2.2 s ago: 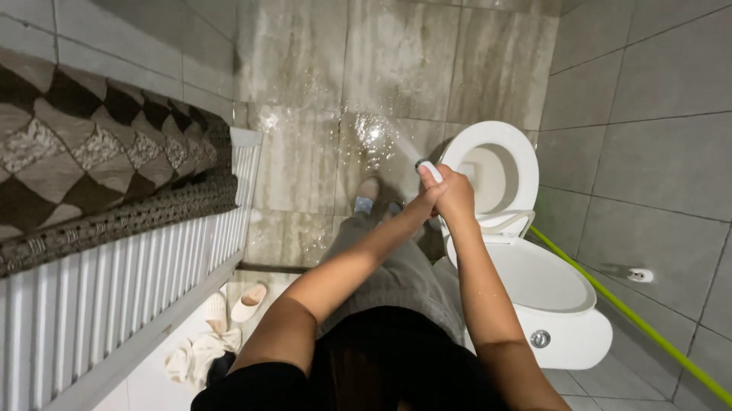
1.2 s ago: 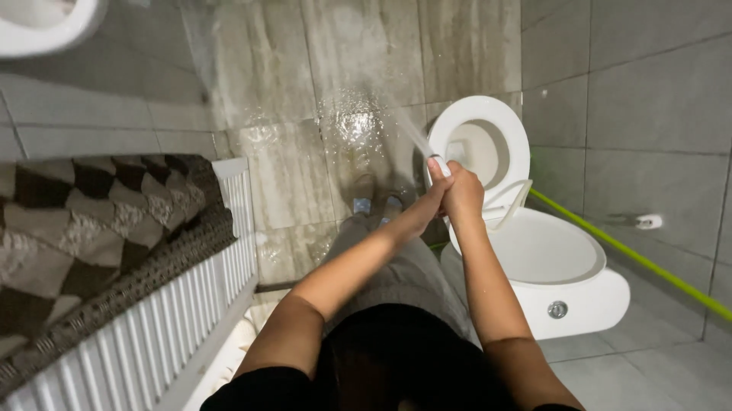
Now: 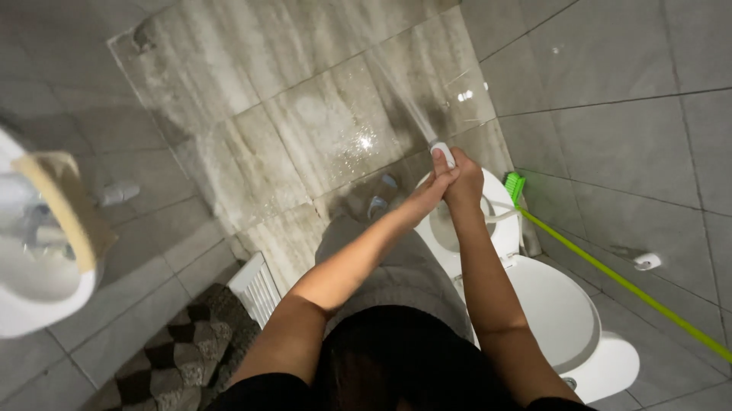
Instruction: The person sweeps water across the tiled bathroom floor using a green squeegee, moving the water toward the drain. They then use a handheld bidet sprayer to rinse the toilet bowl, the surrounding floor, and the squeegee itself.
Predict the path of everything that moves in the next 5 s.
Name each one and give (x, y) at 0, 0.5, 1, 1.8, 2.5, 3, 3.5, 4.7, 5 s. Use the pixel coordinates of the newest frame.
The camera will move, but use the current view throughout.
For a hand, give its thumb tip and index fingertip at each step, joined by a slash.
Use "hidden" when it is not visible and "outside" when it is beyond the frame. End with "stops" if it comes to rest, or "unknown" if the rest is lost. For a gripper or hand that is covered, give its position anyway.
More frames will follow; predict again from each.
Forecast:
white handheld bidet sprayer with hose: (443, 158) (487, 137) (504, 96) (566, 147) (539, 255) (499, 253) (471, 242) (338, 244) (322, 249)
left hand: (454, 169)/(449, 165) (497, 145)/(483, 136) (489, 125)/(483, 134) (552, 193)/(573, 204) (481, 224)/(474, 221) (458, 212)/(444, 194) (447, 201)/(438, 186) (358, 206)/(365, 198) (350, 222)/(361, 213)
right hand: (435, 149)/(446, 162) (485, 133)/(492, 143) (493, 82)/(500, 107) (604, 129)/(618, 132) (597, 301)/(575, 256) (535, 295)/(522, 262) (492, 286)/(485, 253) (310, 279)/(333, 258) (284, 273)/(312, 258)

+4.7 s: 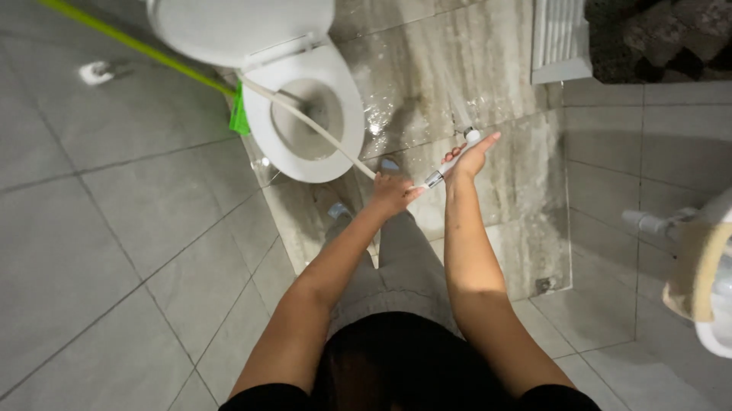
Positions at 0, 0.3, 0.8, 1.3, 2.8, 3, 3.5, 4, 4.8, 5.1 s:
white handheld bidet sprayer with hose: (454, 158) (473, 156) (474, 167) (425, 212) (393, 184) (392, 182) (406, 169) (418, 179) (436, 95) (443, 39)
left hand: (422, 192)/(411, 190) (434, 178)/(419, 178) (431, 182)/(414, 182) (389, 228)/(372, 226) (368, 231)/(358, 229) (369, 222)/(361, 219) (388, 222)/(377, 217) (402, 218)/(387, 219) (429, 151)/(418, 158) (442, 101)/(429, 115)
right hand: (501, 133)/(465, 146) (526, 143)/(488, 148) (523, 163)/(488, 159) (470, 212)/(439, 207) (414, 173)/(392, 176) (411, 176)/(389, 181) (426, 157)/(404, 167) (444, 151)/(421, 169) (454, 60)/(435, 89) outside/(438, 32)

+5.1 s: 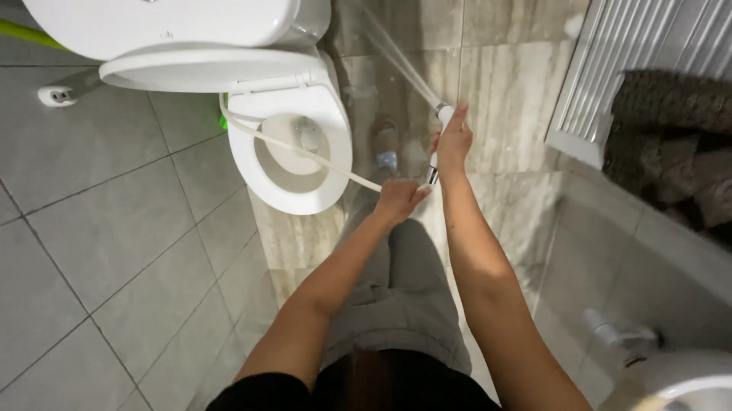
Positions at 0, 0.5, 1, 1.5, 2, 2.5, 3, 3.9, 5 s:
white handheld bidet sprayer with hose: (443, 130) (482, 106) (453, 99) (457, 105) (494, 103) (483, 92) (495, 96) (478, 164) (354, 144)
left hand: (427, 191)/(413, 197) (467, 159)/(447, 167) (469, 145)/(449, 159) (471, 146)/(452, 162) (478, 143)/(456, 163) (477, 137)/(458, 157) (478, 139)/(462, 150) (458, 195)/(439, 196) (426, 163)/(420, 151)
right hand: (465, 102)/(440, 122) (517, 65)/(486, 93) (454, 57)/(445, 92) (466, 60)/(456, 96) (531, 67)/(500, 91) (511, 44)/(484, 77) (527, 47)/(491, 67) (514, 139)/(485, 151) (336, 150)/(350, 151)

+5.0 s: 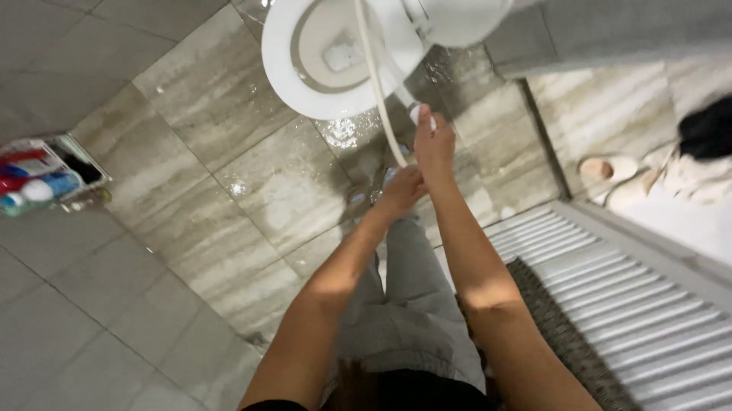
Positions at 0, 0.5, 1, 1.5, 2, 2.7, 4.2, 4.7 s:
white handheld bidet sprayer with hose: (421, 119) (376, 106) (409, 98) (412, 82) (418, 59) (409, 38) outside outside
left hand: (429, 188)/(430, 178) (345, 115)/(342, 103) (383, 108)/(384, 100) (399, 112)/(410, 110) (390, 103)/(388, 96) (377, 73)/(374, 60) outside outside/(391, 4)
right hand: (432, 107)/(421, 119) (361, 121)/(389, 107) (395, 121)/(421, 97) (393, 101)/(432, 89) (396, 69)/(431, 65) (382, 53)/(417, 41) outside outside

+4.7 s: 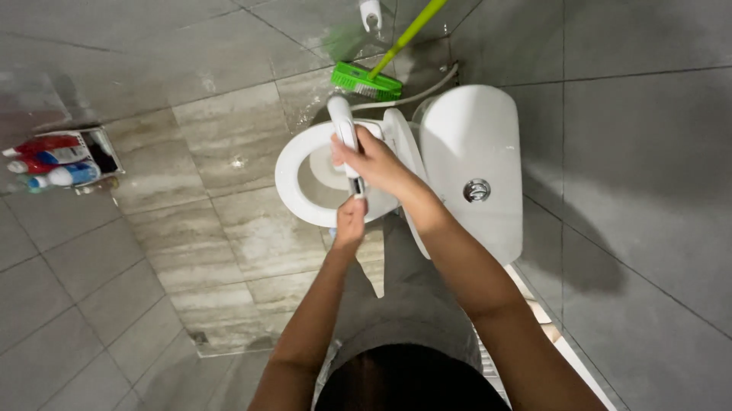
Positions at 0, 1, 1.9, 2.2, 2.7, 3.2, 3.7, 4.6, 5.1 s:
white handheld bidet sprayer with hose: (347, 137) (377, 163) (345, 170) (331, 181) (352, 149) (364, 119) (364, 126) (272, 162) (299, 162)
left hand: (359, 199)/(362, 211) (327, 201)/(326, 215) (328, 201)/(328, 209) (316, 208)/(316, 213) (328, 175)/(317, 188) (338, 140)/(324, 156) (338, 146)/(320, 162) (248, 187)/(241, 199) (274, 186)/(273, 191)
right hand: (338, 144)/(339, 136) (372, 165)/(373, 157) (330, 176)/(332, 175) (317, 183)/(317, 183) (336, 148)/(336, 148) (350, 113)/(347, 116) (352, 118)/(348, 120) (254, 162)/(255, 163) (284, 161)/(283, 159)

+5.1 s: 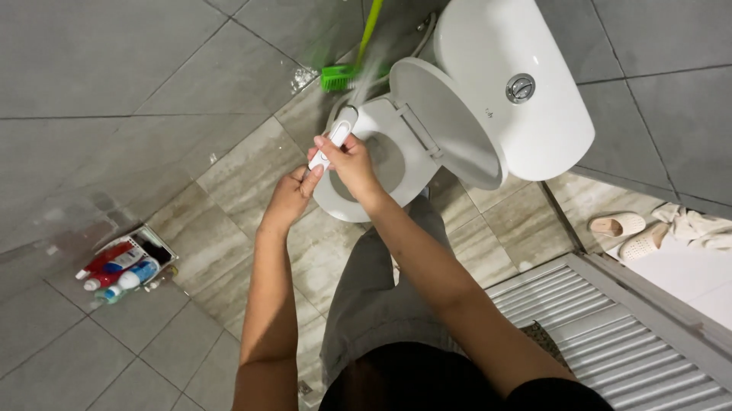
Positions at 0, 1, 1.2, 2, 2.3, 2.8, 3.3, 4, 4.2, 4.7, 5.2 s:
white handheld bidet sprayer with hose: (334, 137) (416, 79) (466, 70) (575, 142) (597, 174) (577, 156) (565, 131) (592, 200) (560, 228) (493, 255) (509, 280)
left hand: (321, 169)/(321, 179) (382, 127)/(366, 152) (431, 117)/(405, 142) (559, 168)/(518, 184) (586, 193)/(536, 202) (563, 183)/(521, 190) (535, 163)/(495, 180) (585, 223)/(545, 222) (554, 248)/(519, 245) (487, 276)/(466, 273) (496, 291)/(473, 285)
right hand: (320, 140)/(318, 141) (402, 86)/(394, 90) (461, 72)/(446, 76) (570, 129)/(552, 131) (596, 163)/(574, 164) (575, 145)/(555, 143) (571, 126)/(545, 128) (591, 193)/(568, 190) (565, 222)/(544, 221) (494, 248)/(480, 249) (518, 276)/(502, 273)

